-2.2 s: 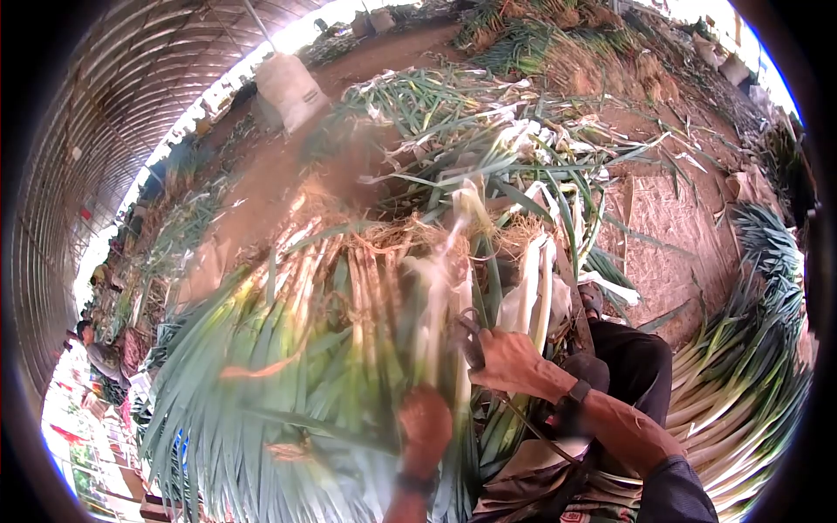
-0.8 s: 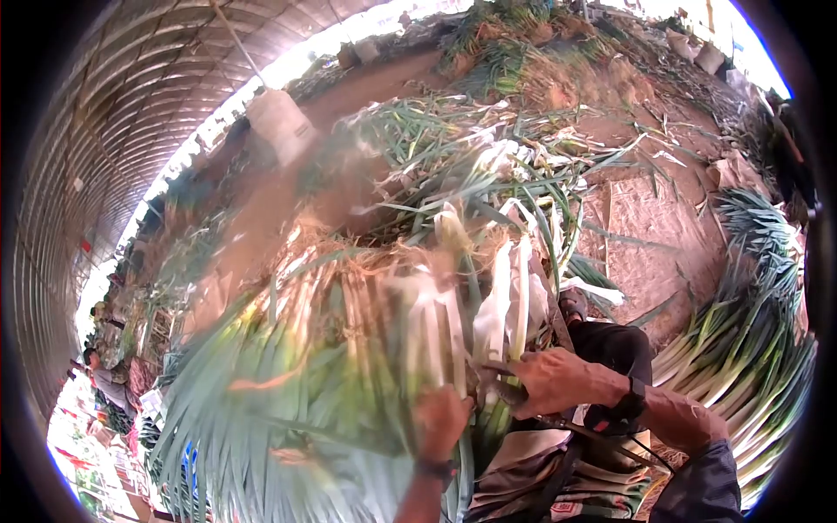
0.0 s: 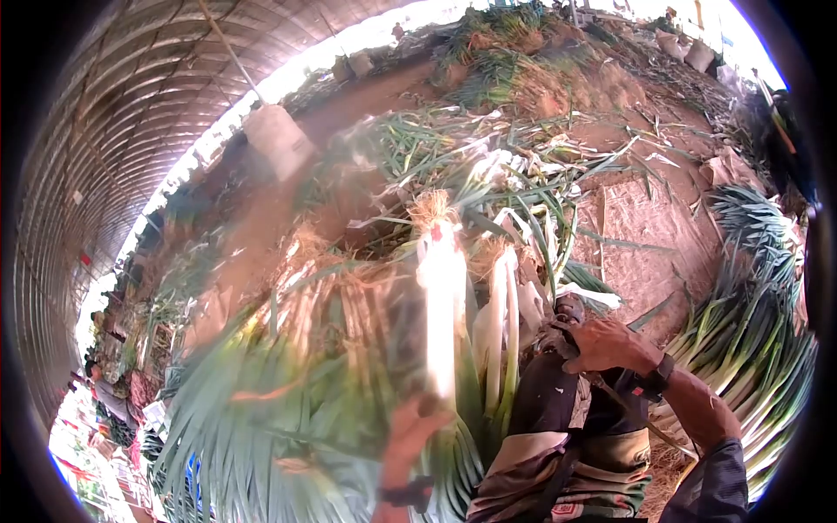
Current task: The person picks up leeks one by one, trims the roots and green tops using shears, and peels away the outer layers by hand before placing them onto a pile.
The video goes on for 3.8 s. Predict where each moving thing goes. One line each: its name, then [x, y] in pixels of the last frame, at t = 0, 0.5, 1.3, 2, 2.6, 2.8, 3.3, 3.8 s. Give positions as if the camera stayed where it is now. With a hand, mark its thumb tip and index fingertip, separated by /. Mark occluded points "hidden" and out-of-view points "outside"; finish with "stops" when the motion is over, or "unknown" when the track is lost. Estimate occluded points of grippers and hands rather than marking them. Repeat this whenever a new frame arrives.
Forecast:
bunch of leeks: [441, 360] [479, 352] [492, 378] [497, 386] [506, 392] [501, 394] [501, 410] [508, 419]
left hand: [444, 414]/[437, 399] [485, 416]/[472, 403] [502, 429]/[480, 424] [498, 447]/[482, 432] [499, 452]/[484, 438] [487, 468]/[473, 453] [483, 475]/[469, 463] [490, 475]/[479, 464]
right hand: [572, 367]/[585, 346] [479, 375]/[484, 371] [530, 314]/[536, 280] [516, 283]/[532, 284] [539, 257]/[548, 240] [557, 225]/[557, 221] [526, 273]/[538, 270] [523, 347]/[534, 309]

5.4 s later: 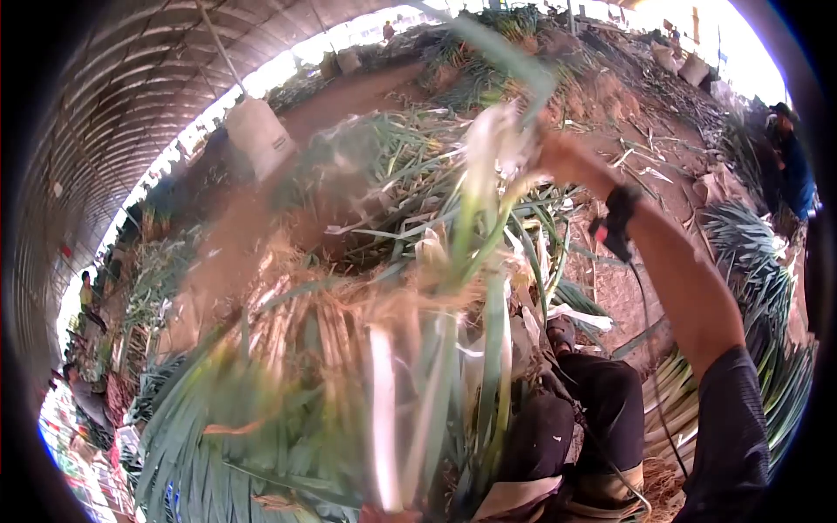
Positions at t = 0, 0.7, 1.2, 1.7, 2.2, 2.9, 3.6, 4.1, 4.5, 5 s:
bunch of leeks: [399, 458] [407, 450] [403, 457] [400, 463] [423, 469] [458, 456] [420, 469] [427, 463] [429, 465] [437, 470]
left hand: [368, 517]/[407, 509] [402, 521]/[415, 509] unknown
right hand: [532, 162]/[535, 148] [488, 324]/[460, 272] unknown

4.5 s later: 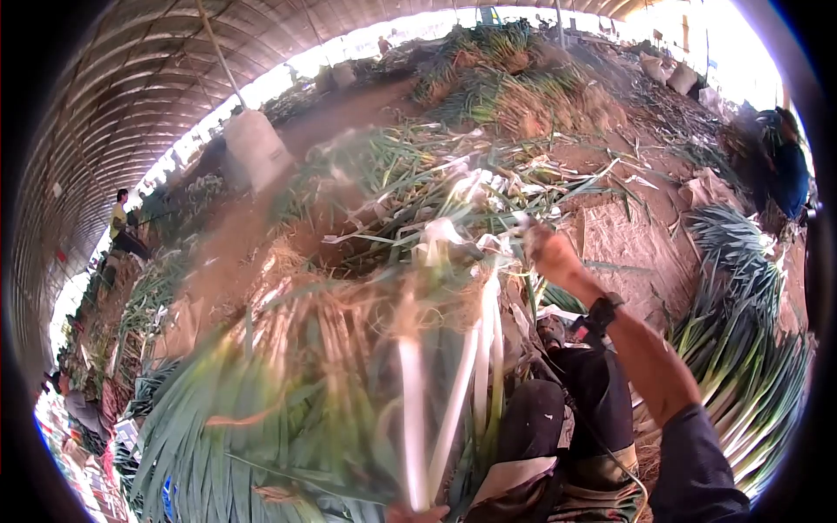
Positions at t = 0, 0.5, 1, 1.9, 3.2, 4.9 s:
bunch of leeks: [428, 451] [435, 453] [446, 452] [441, 443] [493, 336] hidden
left hand: outside/[437, 504] outside/[429, 497] [438, 513]/[445, 498] [452, 493]/[440, 479] [494, 443]/[482, 417] unknown
right hand: [538, 253]/[535, 248] [456, 355]/[441, 337] [528, 268]/[511, 250] [522, 260]/[515, 245] [510, 407]/[501, 399] unknown

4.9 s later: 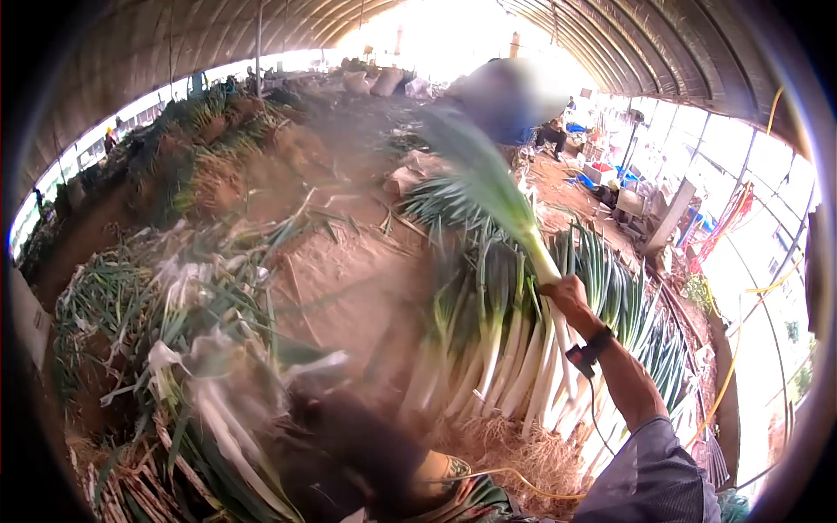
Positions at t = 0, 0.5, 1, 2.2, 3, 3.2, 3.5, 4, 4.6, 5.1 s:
metal shears: hidden hidden hidden [286, 436] [256, 435] hidden hidden hidden hidden hidden
bunch of leeks: [242, 451] [242, 451] [242, 451] [242, 458] [212, 490] [210, 496] [206, 497] [217, 501] [210, 513] [236, 518]

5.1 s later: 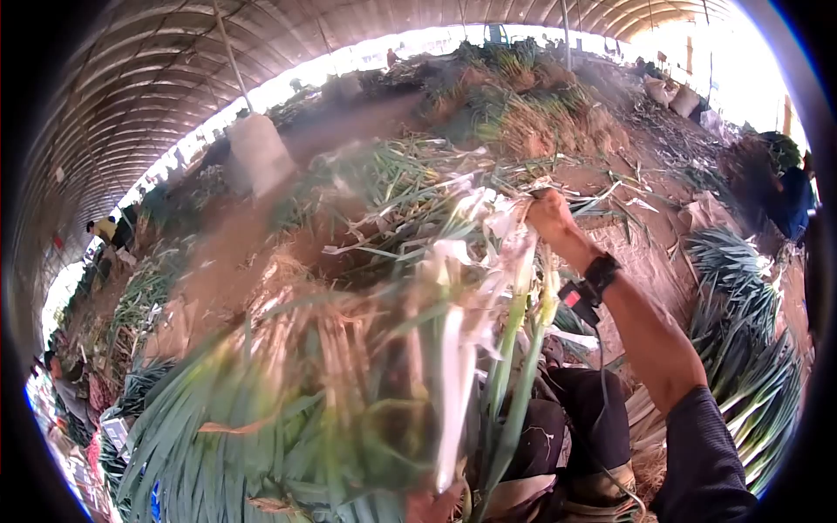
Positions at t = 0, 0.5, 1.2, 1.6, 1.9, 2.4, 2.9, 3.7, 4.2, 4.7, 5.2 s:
bunch of leeks: [452, 418] [427, 424] [438, 421] [416, 429] [431, 429] [439, 425] [395, 449] [432, 429] [433, 390] [511, 376] [717, 291]
left hand: [450, 489]/[452, 472] [433, 490]/[430, 470] [440, 483]/[446, 472] [424, 486]/[433, 480] [439, 484]/[444, 478] [435, 489]/[446, 479] [389, 498]/[412, 489] [433, 485]/[435, 473] [428, 448]/[435, 443] [458, 463]/[457, 433] [393, 436]/[403, 426]
right hand: [525, 207]/[526, 213] [466, 364]/[448, 336] [478, 323]/[472, 312] [488, 359]/[474, 328] [460, 340]/[452, 334] [487, 340]/[473, 337] [476, 201]/[472, 181] [463, 284]/[473, 275] [473, 390]/[433, 396] [503, 348]/[510, 339] [751, 302]/[752, 267]

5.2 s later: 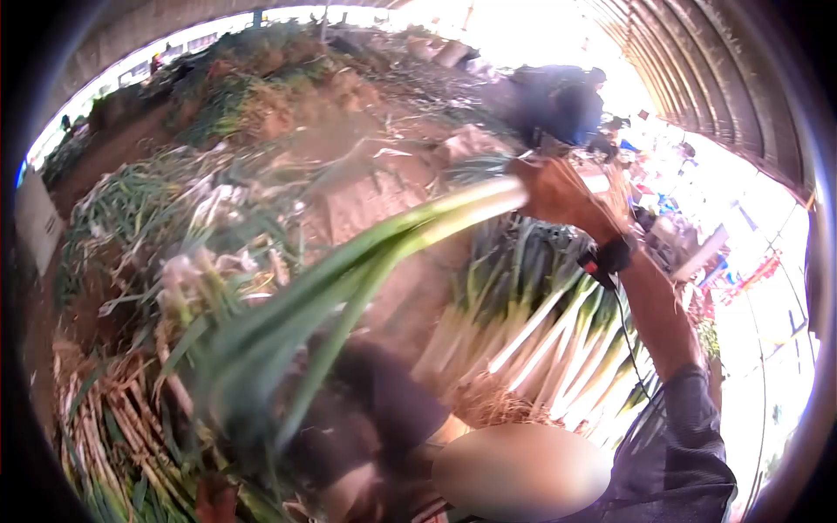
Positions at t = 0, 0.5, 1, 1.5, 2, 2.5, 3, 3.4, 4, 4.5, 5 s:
metal shears: hidden hidden hidden [272, 370] [281, 374] [281, 374] [265, 388] [265, 388] hidden hidden [296, 371]
bunch of leeks: [464, 209] [607, 286] hidden hidden hidden hidden hidden hidden hidden hidden hidden
single leek: [177, 390] [177, 390] [177, 390] [177, 390] [195, 419] [183, 406] [159, 411] [168, 422] [193, 439] [198, 439] [199, 410]
left hand: [207, 490]/[212, 475] [235, 463]/[230, 451] [232, 470]/[230, 465] [207, 448]/[200, 446] [245, 472]/[211, 461] [228, 473]/[205, 472] [203, 481]/[189, 461] [209, 490]/[193, 467] [225, 502]/[224, 485] [221, 495]/[216, 478] [218, 461]/[213, 451]
right hand: [520, 207]/[509, 170] [595, 328]/[600, 333] [514, 319]/[515, 307] [313, 386]/[302, 372] [317, 386]/[317, 378] [317, 388]/[313, 376] [218, 477]/[183, 423] [223, 486]/[217, 466] [191, 341]/[193, 337] [258, 388]/[246, 355] [338, 399]/[311, 372]

